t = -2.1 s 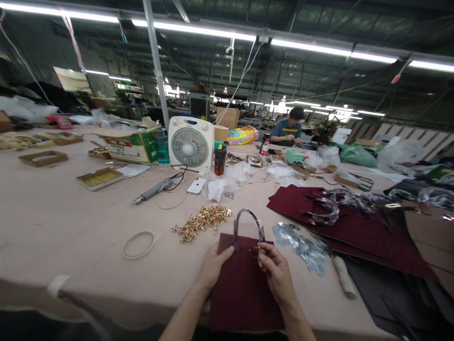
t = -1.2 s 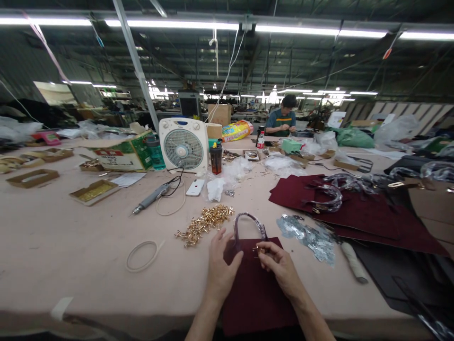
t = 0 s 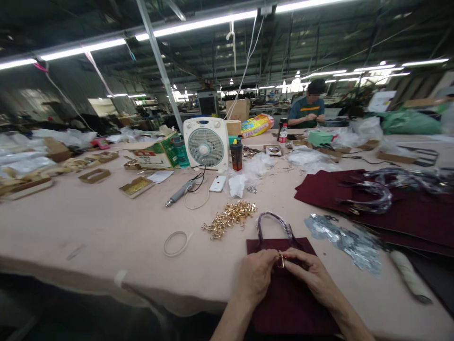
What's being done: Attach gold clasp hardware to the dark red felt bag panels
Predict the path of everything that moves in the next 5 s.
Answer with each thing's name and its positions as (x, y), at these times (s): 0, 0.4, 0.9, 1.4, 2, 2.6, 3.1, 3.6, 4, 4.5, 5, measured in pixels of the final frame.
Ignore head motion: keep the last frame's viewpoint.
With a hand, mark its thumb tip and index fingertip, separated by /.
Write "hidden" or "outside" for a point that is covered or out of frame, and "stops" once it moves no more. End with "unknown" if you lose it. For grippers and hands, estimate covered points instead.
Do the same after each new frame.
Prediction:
dark red felt bag panel with handle: (289, 289) (283, 285) (281, 291) (282, 284) (282, 284) (281, 284) (281, 287) (280, 285) (280, 286) (279, 283) (276, 268)
small gold clasp post: (282, 260) (294, 244) (289, 244) (274, 242) (259, 248) (257, 248) (257, 249) (257, 252) (258, 251) (253, 251) (254, 254)
dark red strap with gold clasp plate: hidden hidden (266, 237) (232, 248) (229, 252) (230, 254) (233, 256) (234, 255) (236, 255) (235, 255) (254, 251)
left hand: (275, 259)/(283, 263) (257, 246)/(249, 229) (261, 247)/(258, 249) (244, 238)/(244, 231) (241, 239)/(245, 234) (242, 240)/(247, 235) (243, 241)/(248, 235) (242, 242)/(249, 237) (243, 242)/(250, 237) (243, 243)/(249, 237) (263, 264)/(265, 251)
right hand: (284, 262)/(278, 257) (293, 247)/(289, 242) (288, 249)/(286, 243) (273, 241)/(272, 236) (256, 255)/(255, 246) (253, 253)/(255, 247) (252, 252)/(255, 249) (254, 261)/(254, 250) (254, 259)/(255, 251) (252, 258)/(252, 250) (266, 253)/(266, 247)

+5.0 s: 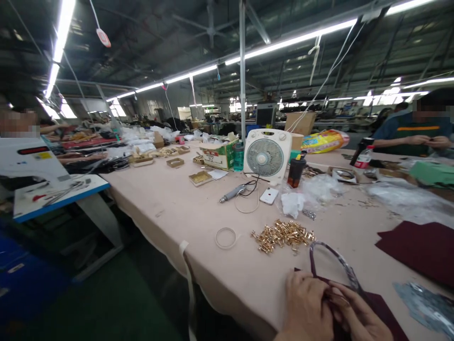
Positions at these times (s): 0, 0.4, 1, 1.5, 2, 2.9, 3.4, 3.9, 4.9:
dark red felt bag panel with handle: (348, 320) (354, 329) (347, 329) (352, 331) outside (350, 334) hidden hidden (340, 308)
small gold clasp post: hidden hidden hidden (257, 238) (256, 239) (255, 240) (258, 265) (257, 254) (257, 254)
dark red strap with gold clasp plate: (314, 284) (338, 290) (337, 289) (341, 290) (339, 288) (339, 288) hidden hidden (337, 298)
left hand: (328, 305)/(333, 291) (315, 302)/(321, 276) (249, 241)/(249, 226) (252, 240)/(254, 231) (254, 241)/(255, 235) (254, 241)/(256, 238) (262, 268)/(259, 265) (258, 255)/(257, 257) (255, 256)/(257, 252)
right hand: (334, 295)/(330, 288) (344, 291)/(336, 285) (358, 293)/(343, 282) (355, 293)/(346, 282) (361, 293)/(350, 282) (357, 293)/(347, 282) unknown

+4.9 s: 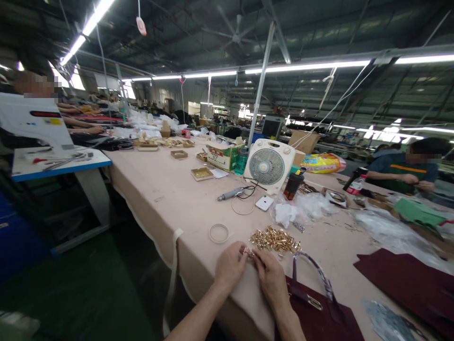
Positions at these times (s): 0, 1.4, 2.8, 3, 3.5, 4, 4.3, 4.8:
left hand: (245, 253)/(247, 250) (242, 249)/(245, 247) (232, 246)/(239, 238) (236, 247)/(242, 241) (236, 250)/(245, 243) (240, 250)/(242, 252) stops
right hand: (256, 258)/(250, 251) (256, 256)/(252, 246) (248, 246)/(248, 235) (246, 248)/(245, 237) (246, 248)/(242, 246) (244, 250)/(241, 248) (244, 250)/(240, 252) (243, 249)/(241, 253)

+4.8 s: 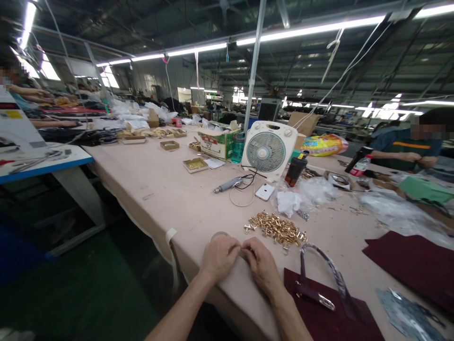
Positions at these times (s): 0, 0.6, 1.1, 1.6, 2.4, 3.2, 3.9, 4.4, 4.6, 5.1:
small gold clasp post: hidden (256, 261) (256, 261) (259, 263) (294, 262) (297, 268) (293, 269) (296, 268) stops
left hand: (238, 247)/(240, 251) (236, 242)/(242, 229) (224, 243)/(234, 228) (257, 266)/(261, 262) (291, 268)/(297, 262) (295, 272)/(304, 268) (298, 277)/(298, 265) (297, 279)/(294, 264) (299, 279)/(295, 268) (297, 269)/(291, 268)
right hand: (245, 249)/(242, 253) (266, 237)/(264, 236) (335, 256)/(338, 253) (349, 267)/(351, 267) (307, 268)/(301, 271) (305, 271)/(299, 272) (317, 273)/(313, 267) (305, 271)/(298, 266) (304, 272)/(298, 270) (300, 275)/(298, 272)

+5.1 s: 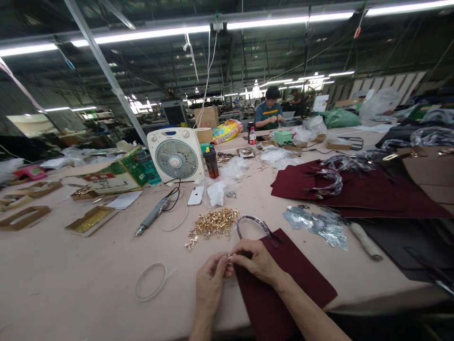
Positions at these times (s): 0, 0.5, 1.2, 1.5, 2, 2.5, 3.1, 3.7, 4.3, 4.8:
left hand: (227, 257)/(229, 255) (226, 255)/(230, 257) (226, 254)/(231, 265) (226, 258)/(230, 252) (234, 262)/(230, 249) (232, 261)/(229, 246) (227, 259)/(223, 244) (229, 260)/(229, 251) (228, 259)/(229, 253) (232, 262)/(232, 254)
right hand: (230, 259)/(230, 257) (230, 259)/(228, 258) (231, 260)/(226, 262) (232, 255)/(229, 262) (232, 250)/(232, 259) (231, 257)/(229, 258) (232, 255)/(228, 255) (232, 255)/(233, 259) (233, 257)/(232, 262) (234, 252)/(232, 259)

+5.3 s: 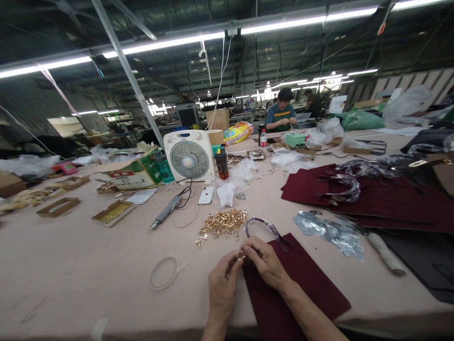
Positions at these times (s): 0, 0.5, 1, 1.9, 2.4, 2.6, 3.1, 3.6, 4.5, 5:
dark red felt bag panel with handle: (292, 284) (292, 284) (292, 284) (290, 291) (287, 289) (289, 291) (287, 292) (285, 292) (280, 278) (279, 280)
small gold clasp post: (241, 256) (239, 258) (248, 262) (310, 262) (308, 263) (309, 263) (310, 263) (275, 242) (275, 235) (282, 239)
dark red strap with gold clasp plate: hidden hidden hidden (271, 255) (271, 255) (270, 255) (257, 243) (247, 242) (248, 235) (245, 236)
left hand: (241, 261)/(241, 253) (237, 261)/(233, 247) (246, 264)/(241, 252) (250, 264)/(250, 260) (250, 266)/(249, 255) (263, 268)/(260, 247) (256, 250)/(260, 243) (249, 250)/(247, 237) (261, 249)/(258, 237) (259, 260)/(258, 237)
right hand: (246, 248)/(242, 253) (242, 259)/(235, 249) (250, 271)/(246, 259) (311, 265)/(308, 265) (308, 265)/(303, 263) (308, 265)/(301, 263) (309, 266)/(302, 264) (277, 243)/(273, 243) (276, 233)/(273, 232) (286, 237)/(282, 234)

